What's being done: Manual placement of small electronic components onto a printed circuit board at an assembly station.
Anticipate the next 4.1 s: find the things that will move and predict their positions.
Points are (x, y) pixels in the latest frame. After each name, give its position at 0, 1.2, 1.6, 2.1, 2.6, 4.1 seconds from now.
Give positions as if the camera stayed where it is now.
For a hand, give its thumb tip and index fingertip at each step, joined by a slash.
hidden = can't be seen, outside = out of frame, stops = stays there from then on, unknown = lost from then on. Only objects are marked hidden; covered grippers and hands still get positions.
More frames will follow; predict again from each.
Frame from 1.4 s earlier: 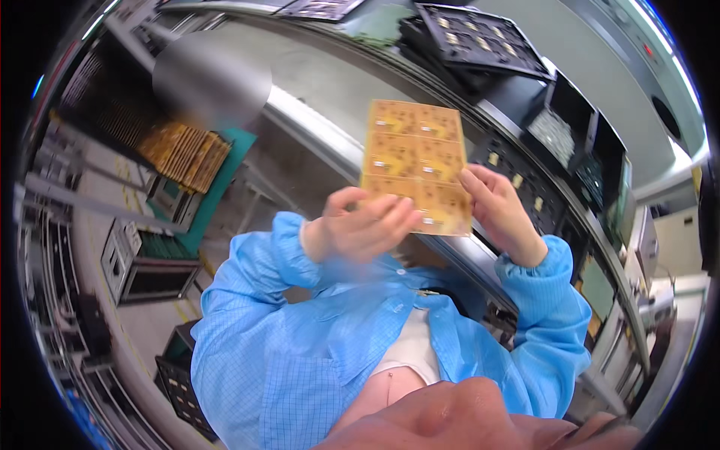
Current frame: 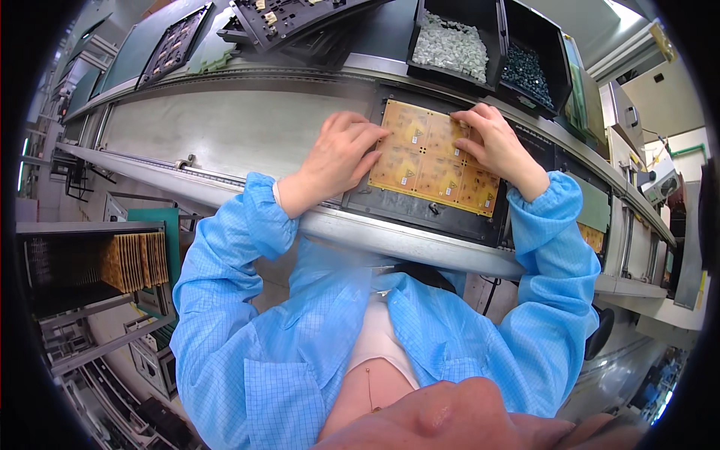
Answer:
yellow circuit board panel: (436, 157) (453, 178) stops
black board carrier pallet: (433, 169) (438, 171) (474, 161) (466, 169) (468, 171) (372, 170)
left hand: (375, 155)/(386, 133) (363, 194)/(370, 188) (432, 167)/(431, 163) (413, 185)/(410, 184) (412, 146)/(411, 137) (457, 219)/(441, 215)
right hand: (462, 142)/(458, 118) (509, 225)/(509, 217) (536, 211)/(526, 205) (523, 216)/(519, 211) (543, 180)/(545, 172) (471, 129)/(474, 128)

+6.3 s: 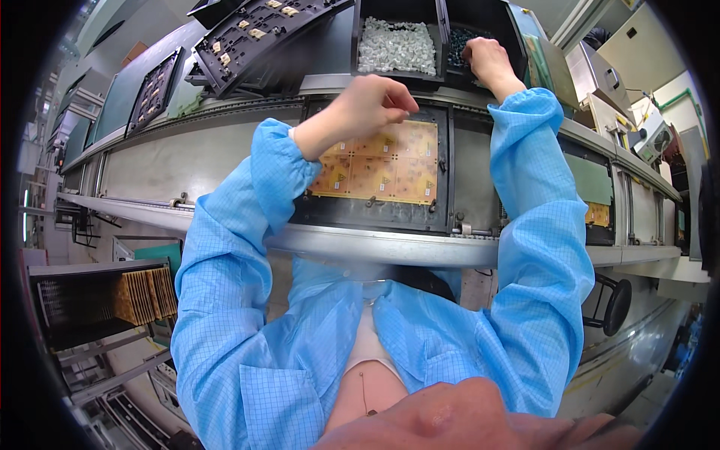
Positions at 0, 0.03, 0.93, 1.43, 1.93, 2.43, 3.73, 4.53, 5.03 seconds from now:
small white connector: (415, 111) (416, 119) (453, 117) (473, 116) stops
small white connector: hidden hidden hidden hidden (435, 68) (416, 83) (425, 103) (454, 128) hidden
small dark capacitor: hidden hidden (494, 114) (485, 122) (482, 123) (470, 122) (471, 122) (483, 127) (483, 127)
left hand: (400, 112)/(410, 106) (405, 120)/(414, 115) (441, 117)/(445, 113) (422, 56)/(418, 55) (429, 66)/(427, 63) (417, 85)/(421, 84) (427, 108)/(431, 103) (444, 133)/(449, 133) (470, 150)/(474, 145)
right hand: (474, 57)/(469, 54) (473, 55)/(467, 52) (485, 118)/(480, 111) (485, 128)/(477, 118) (485, 132)/(480, 125) (482, 128)/(480, 125) (482, 128)/(485, 126) (476, 61)/(475, 59) (477, 56)/(477, 55)

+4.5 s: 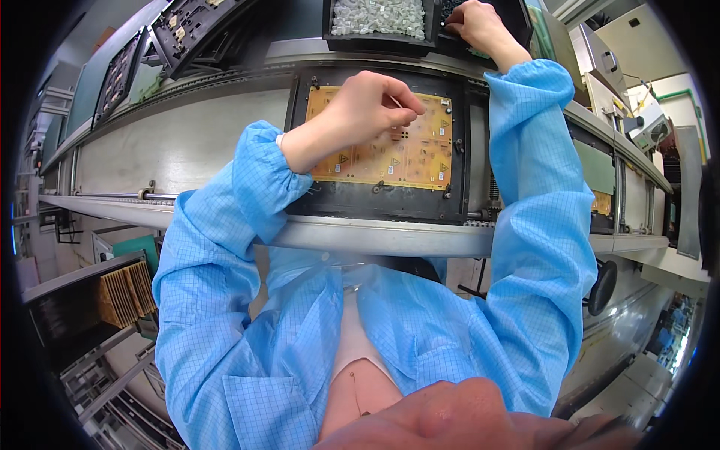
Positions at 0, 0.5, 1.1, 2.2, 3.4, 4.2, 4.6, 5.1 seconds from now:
small white connector: (419, 114) hidden hidden (460, 146) stops
small white connector: hidden hidden hidden hidden hidden (377, 84) (395, 95) (424, 97)
small dark capacitor: hidden hidden (469, 94) (492, 128) (465, 152) stops
left hand: (409, 114)/(416, 113) (442, 132)/(447, 125) (432, 132)/(440, 127) (378, 20)/(377, 21) (381, 19)/(379, 14) (388, 81)/(385, 81) (394, 96)/(392, 96) (413, 94)/(412, 90)
right hand: (456, 27)/(455, 25) (457, 22)/(457, 20) (472, 97)/(472, 88) (497, 130)/(493, 123) (477, 156)/(474, 148) (481, 42)/(479, 32) (451, 19)/(456, 13) (476, 32)/(463, 18)

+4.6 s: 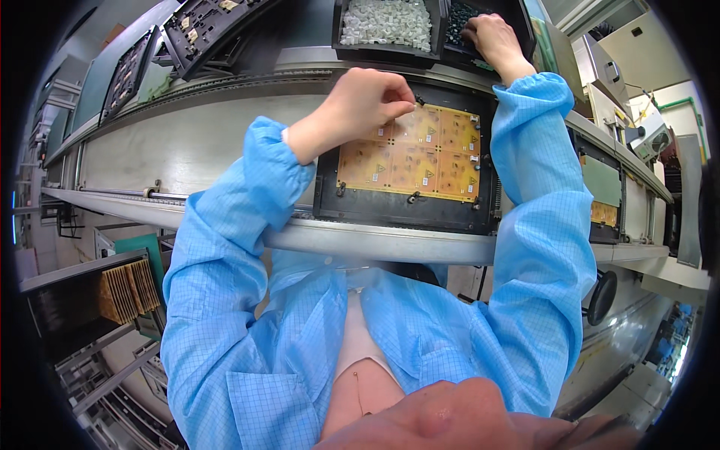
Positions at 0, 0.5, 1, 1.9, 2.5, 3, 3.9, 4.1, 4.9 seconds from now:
small white connector: (414, 106) (452, 111) (451, 113) (392, 113) stops
small white connector: hidden hidden hidden hidden (403, 60) (406, 78) (408, 90) (408, 90) (394, 127)
small dark capacitor: hidden (486, 44) (489, 93) (457, 118) (445, 117) stops
left hand: (409, 107)/(406, 106) (426, 105)/(426, 101) (424, 107)/(422, 104) (388, 20)/(380, 17) (396, 59)/(396, 54) (400, 82)/(397, 83) (401, 91)/(406, 90) (402, 91)/(406, 92) (383, 122)/(387, 120)
right hand: (464, 31)/(469, 26) (490, 45)/(478, 31) (488, 90)/(474, 86) (470, 120)/(461, 108) (462, 121)/(459, 113) (467, 119)/(463, 113) (468, 118)/(465, 112) stops

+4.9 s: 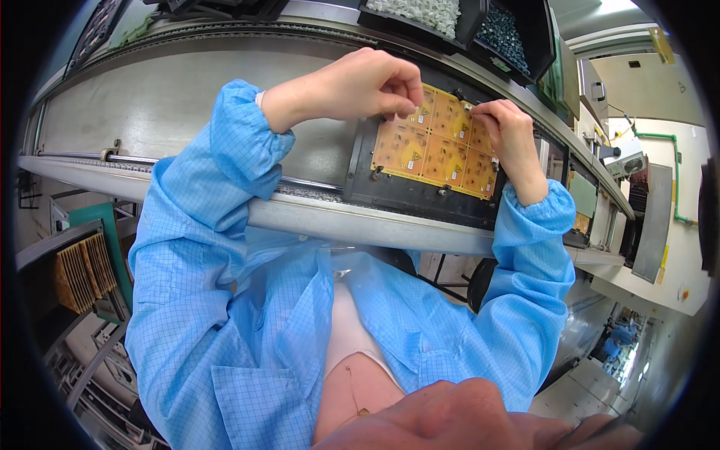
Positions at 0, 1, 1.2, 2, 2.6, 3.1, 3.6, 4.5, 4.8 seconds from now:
small white connector: (417, 109) (392, 151) (392, 157) (461, 183) (472, 187) (480, 191) stops
small dark capacitor: (471, 114) (471, 111) (493, 149) stops
small dark capacitor: hidden hidden hidden (517, 39) (515, 165) (504, 202) (480, 193) (481, 202) (481, 202)
left hand: (409, 102)/(411, 101) (378, 148)/(379, 140) (364, 149)/(365, 140) (398, 133)/(399, 123) (391, 127)/(393, 121) outside (478, 4)/outside (481, 24)/(466, 25) (400, 90)/(390, 86)
right hand: (483, 113)/(479, 107) (470, 115)/(467, 109) (479, 90)/(475, 80) (496, 40)/(492, 28) (471, 126)/(465, 108) (479, 169)/(470, 150) (461, 162)/(465, 137) (504, 118)/(505, 105) (507, 44)/(512, 36)

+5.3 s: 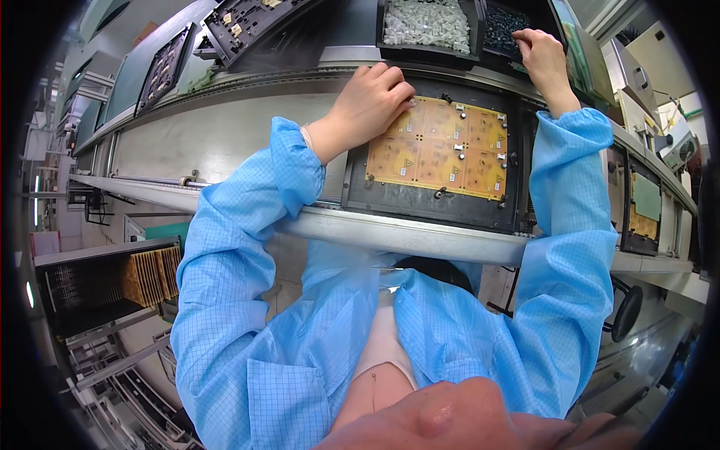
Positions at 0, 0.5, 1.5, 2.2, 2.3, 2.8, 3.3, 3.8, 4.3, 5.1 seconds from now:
small white connector: hidden hidden hidden hidden hidden hidden hidden hidden (488, 47) (455, 100)
small dark capacitor: (515, 38) (501, 60) (482, 84) (490, 107) (491, 108) (487, 114) (481, 111) (480, 109) (482, 110) (473, 116)
left hand: (410, 104)/(406, 97) (403, 97)/(402, 91) (399, 96)/(400, 94) (414, 94)/(414, 95) (419, 95)/(420, 96) (427, 45)/(439, 35) (458, 20)/(461, 21) (474, 20)/(474, 19) (484, 47)/(481, 46) (451, 102)/(455, 100)
right hand: (518, 37)/(516, 32) (505, 63)/(502, 50) (488, 90)/(482, 78) (494, 113)/(488, 105) (494, 114)/(488, 106) (497, 116)/(484, 106) (488, 118)/(486, 112) (494, 112)/(492, 105) (498, 112)/(494, 105) (527, 48)/(525, 39)

